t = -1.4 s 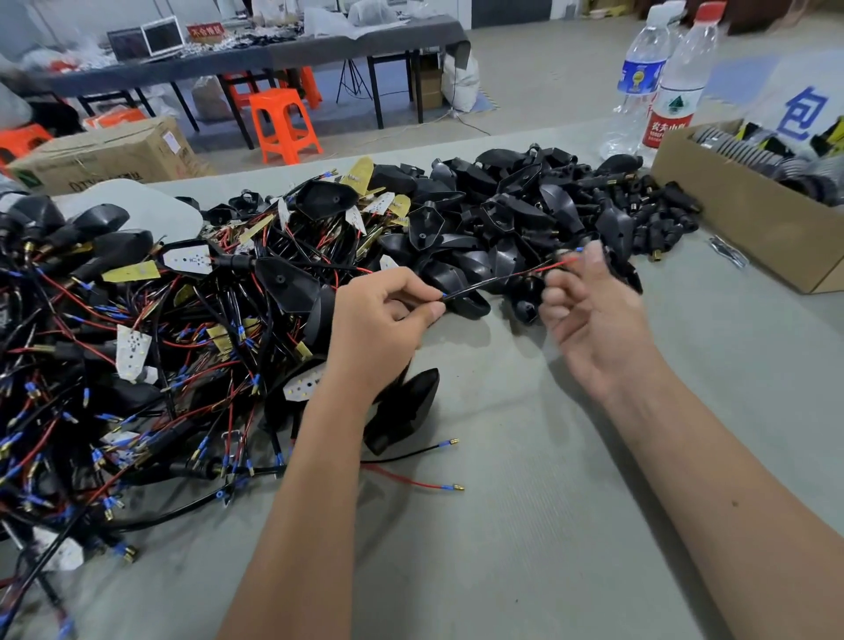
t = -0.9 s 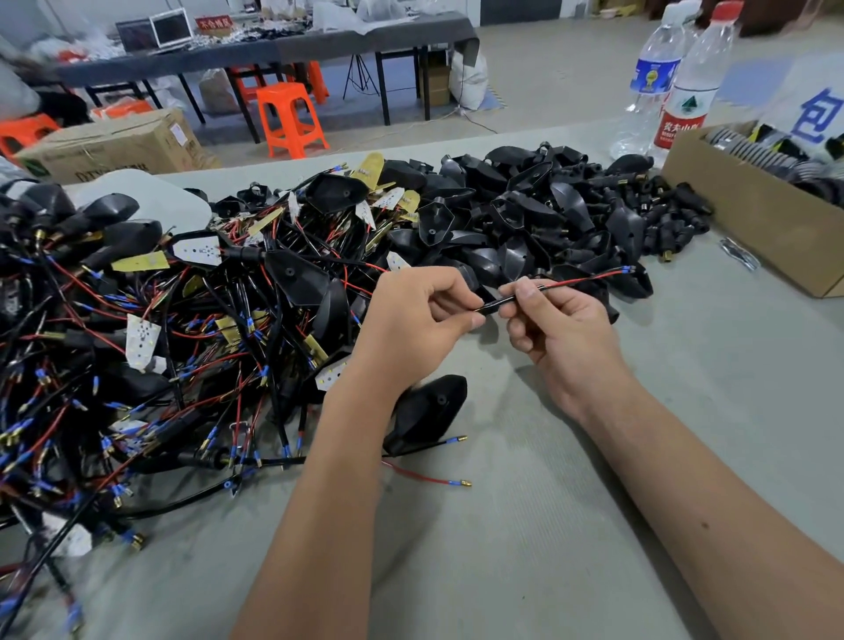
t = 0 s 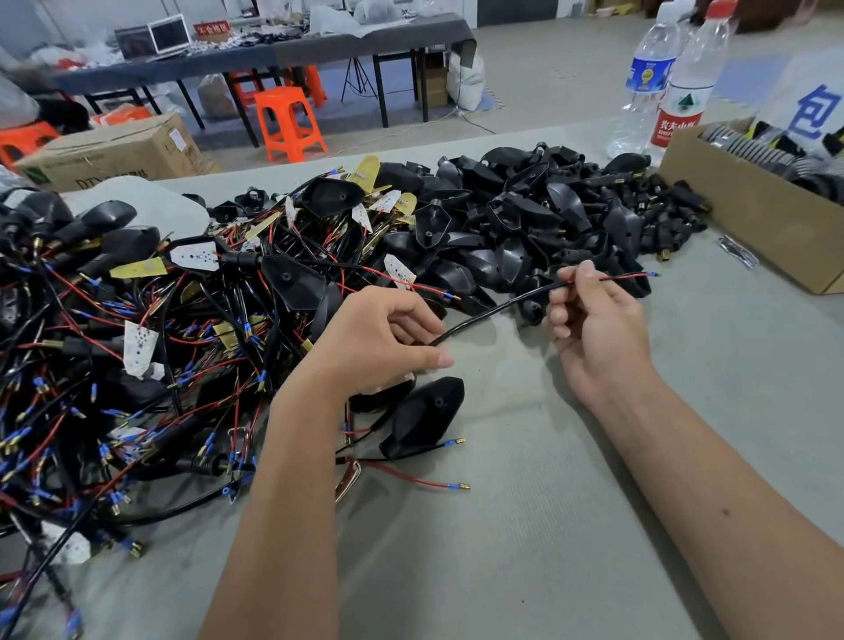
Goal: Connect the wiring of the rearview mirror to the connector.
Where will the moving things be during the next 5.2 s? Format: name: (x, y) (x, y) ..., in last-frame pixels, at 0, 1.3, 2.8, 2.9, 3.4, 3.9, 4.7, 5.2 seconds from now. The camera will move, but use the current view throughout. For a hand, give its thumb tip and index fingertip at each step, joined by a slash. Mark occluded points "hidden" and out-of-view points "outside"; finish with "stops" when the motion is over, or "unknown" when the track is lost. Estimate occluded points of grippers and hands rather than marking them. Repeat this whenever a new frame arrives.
black mirror housing with wires: (455, 330) (427, 365) (479, 296) (482, 292) (479, 295) (473, 297) (460, 316) (446, 316)
left hand: (450, 360)/(440, 334) (422, 390)/(432, 349) (446, 289)/(426, 286) (442, 290)/(417, 289) (451, 283)/(448, 298) (441, 293)/(420, 300) (483, 318)/(485, 301) (442, 322)/(435, 321)
right hand: (581, 264)/(559, 278) (561, 278)/(572, 270) (506, 296)/(508, 281) (508, 292)/(515, 275) (500, 301)/(507, 283) (528, 278)/(512, 287) (508, 293)/(491, 305) (619, 259)/(562, 271)

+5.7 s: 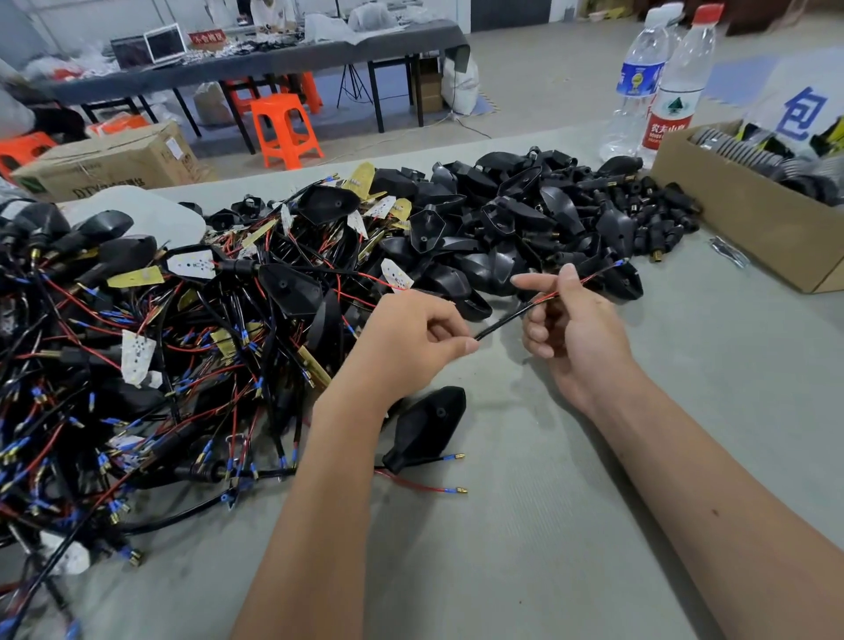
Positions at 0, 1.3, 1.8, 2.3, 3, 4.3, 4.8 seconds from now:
black mirror housing with wires: (488, 330) (383, 396) (368, 391) stops
black connector stem with brass thread: hidden (655, 259) (585, 291) (570, 293) (589, 284) (568, 296) (570, 301)
left hand: (472, 346)/(467, 347) (555, 298)/(562, 314) (527, 319)/(533, 329) (499, 310)/(509, 321) (519, 310)/(525, 324) (513, 308)/(521, 318) (521, 314)/(528, 326)
right hand: (564, 267)/(515, 282) (651, 261)/(652, 261) (590, 289)/(584, 275) (573, 304)/(569, 273) (593, 286)/(584, 276) (578, 286)/(572, 291) (574, 295)/(577, 287)

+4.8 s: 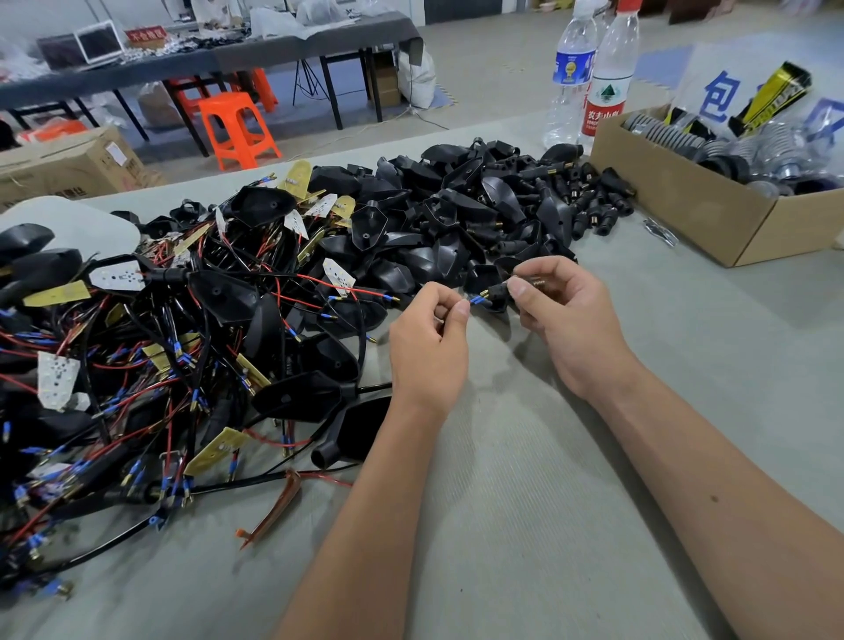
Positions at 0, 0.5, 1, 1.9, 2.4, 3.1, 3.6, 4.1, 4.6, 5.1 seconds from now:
black mirror housing with wires: (306, 397) (305, 396) (306, 400) (292, 401) (298, 401) (298, 404) (303, 402) (288, 415) (289, 419) (266, 418)
black connector stem with brass thread: (508, 289) (500, 297) (487, 304) (503, 296) (482, 304) (475, 299) (460, 299) (451, 343) (454, 348) (484, 310)
left hand: (461, 305)/(466, 317) (457, 301)/(463, 312) (453, 287)/(458, 293) (442, 325)/(446, 330) (456, 318)/(458, 325) (464, 314)/(455, 306) (465, 315)/(454, 305) (445, 269)/(446, 266) (455, 295)/(460, 278) (427, 311)/(433, 319)
right hand: (511, 283)/(513, 275) (497, 298)/(498, 285) (483, 315)/(483, 294) (489, 311)/(497, 287) (491, 299)/(493, 291) (509, 281)/(486, 279) (511, 267)/(509, 280) (458, 326)/(487, 310) (457, 336)/(481, 317) (502, 285)/(516, 296)

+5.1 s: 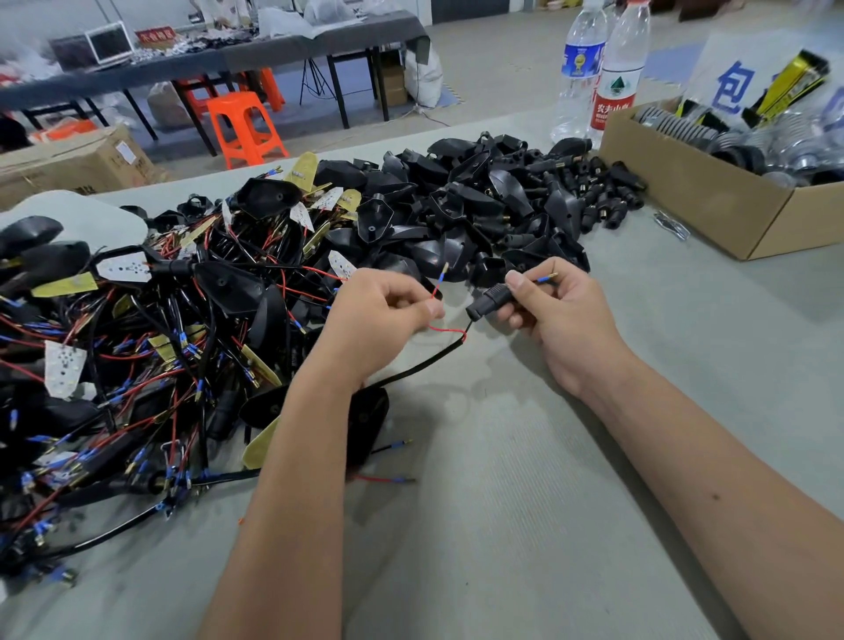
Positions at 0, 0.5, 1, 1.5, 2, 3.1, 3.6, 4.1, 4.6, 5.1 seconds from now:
black mirror housing with wires: (270, 409) (283, 408) (285, 406) (285, 407) (284, 408) (286, 403) (290, 401) (295, 400) stops
black connector stem with brass thread: (491, 302) (493, 296) (500, 288) (498, 289) (498, 288) (505, 284) (502, 285) (506, 280) (499, 279) (494, 282)
left hand: (433, 303)/(439, 311) (429, 257)/(461, 264) (450, 301)/(465, 296) (455, 305)/(459, 300) (461, 291)/(464, 296) (450, 278)/(453, 292) (471, 284)/(476, 298) (475, 284)/(483, 302) (470, 294)/(478, 295) (469, 289)/(476, 289)
right hand: (509, 277)/(523, 288) (513, 275)/(526, 286) (521, 269)/(531, 280) (518, 270)/(531, 281) (517, 270)/(534, 283) (524, 267)/(542, 280) (522, 267)/(538, 279) (528, 260)/(543, 275) (522, 263)/(532, 277) (519, 262)/(514, 275)

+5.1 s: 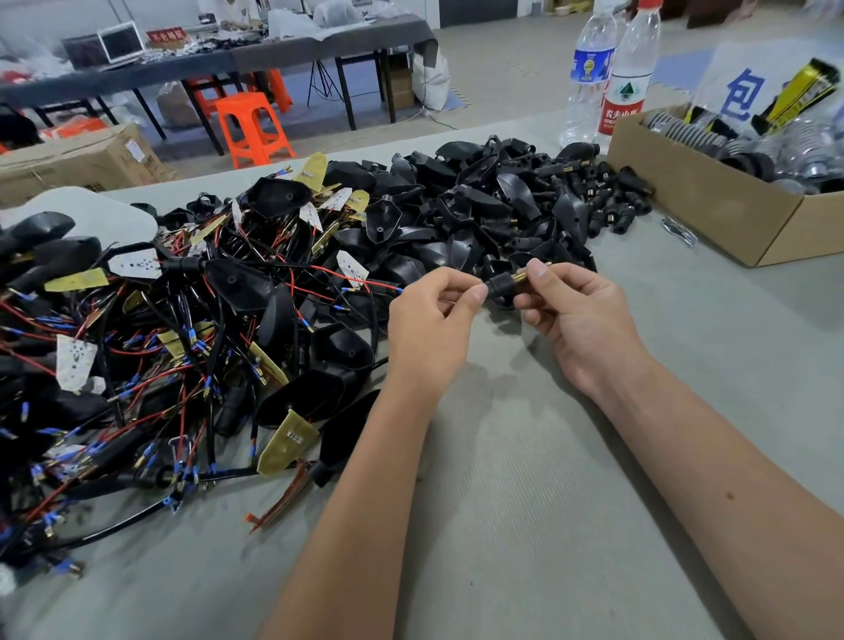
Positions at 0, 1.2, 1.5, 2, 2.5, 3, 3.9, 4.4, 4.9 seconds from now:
black mirror housing with wires: (306, 399) (291, 407) (285, 407) (272, 418) (271, 416) (268, 418) (283, 410) stops
black connector stem with brass thread: (501, 284) (484, 307) (473, 318) (484, 325) (482, 317) (478, 314) (473, 317) (475, 312) (475, 319)
left hand: (476, 290)/(484, 290) (462, 315)/(457, 315) (453, 321)/(450, 314) (429, 347)/(430, 340) (434, 343)/(431, 337) (433, 328)/(438, 330) (464, 323)/(463, 318) (447, 323)/(446, 325) (456, 323)/(450, 318)
right hand: (527, 264)/(521, 277) (533, 256)/(541, 250) (486, 306)/(480, 315) (508, 313)/(489, 321) (503, 305)/(500, 322) (496, 319)/(488, 312) (499, 304)/(499, 312) (508, 290)/(510, 309) (490, 312)/(481, 318)

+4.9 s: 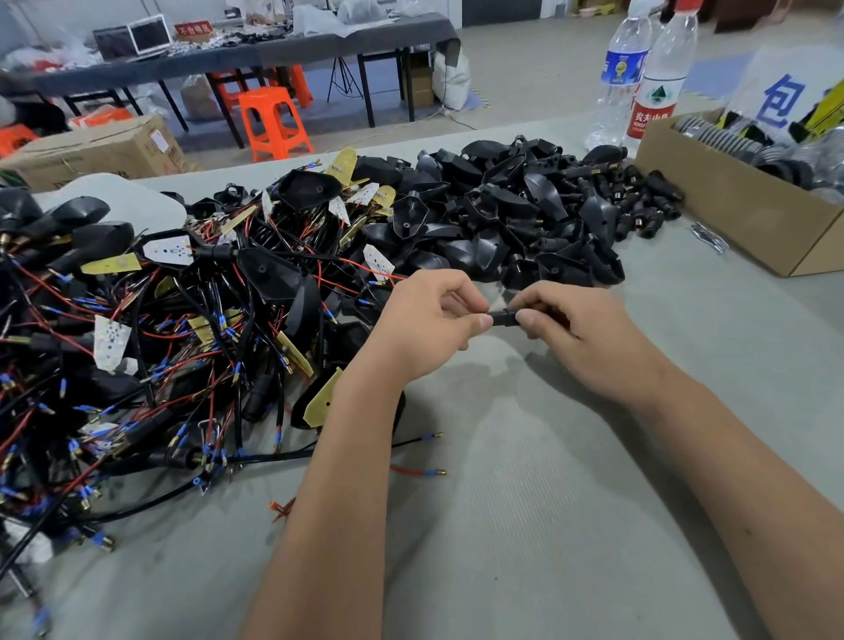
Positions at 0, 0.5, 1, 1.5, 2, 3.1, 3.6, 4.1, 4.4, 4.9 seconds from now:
black mirror housing with wires: (314, 399) (305, 386) (371, 388) (449, 324) (378, 382) (421, 327) (414, 319) (413, 311) (420, 314) (469, 337)
black connector stem with brass thread: (502, 318) (494, 321) (473, 329) (477, 324) (476, 323) (487, 323) (493, 309) (490, 305) (491, 313) (528, 340)
left hand: (483, 322)/(477, 316) (459, 331)/(464, 324) (438, 334)/(443, 324) (457, 336)/(465, 322) (439, 337)/(442, 328) (432, 342)/(445, 322) (412, 306)/(416, 300) (417, 286)/(420, 303) (428, 286)/(425, 297) (465, 289)/(476, 323)
right hand: (518, 311)/(508, 317) (514, 314)/(513, 314) (507, 331)/(505, 333) (510, 323)/(500, 325) (508, 318)/(496, 288) (502, 331)/(505, 330) (512, 315)/(507, 313) (509, 312)/(506, 312) (504, 317)/(503, 319) (480, 335)/(491, 332)

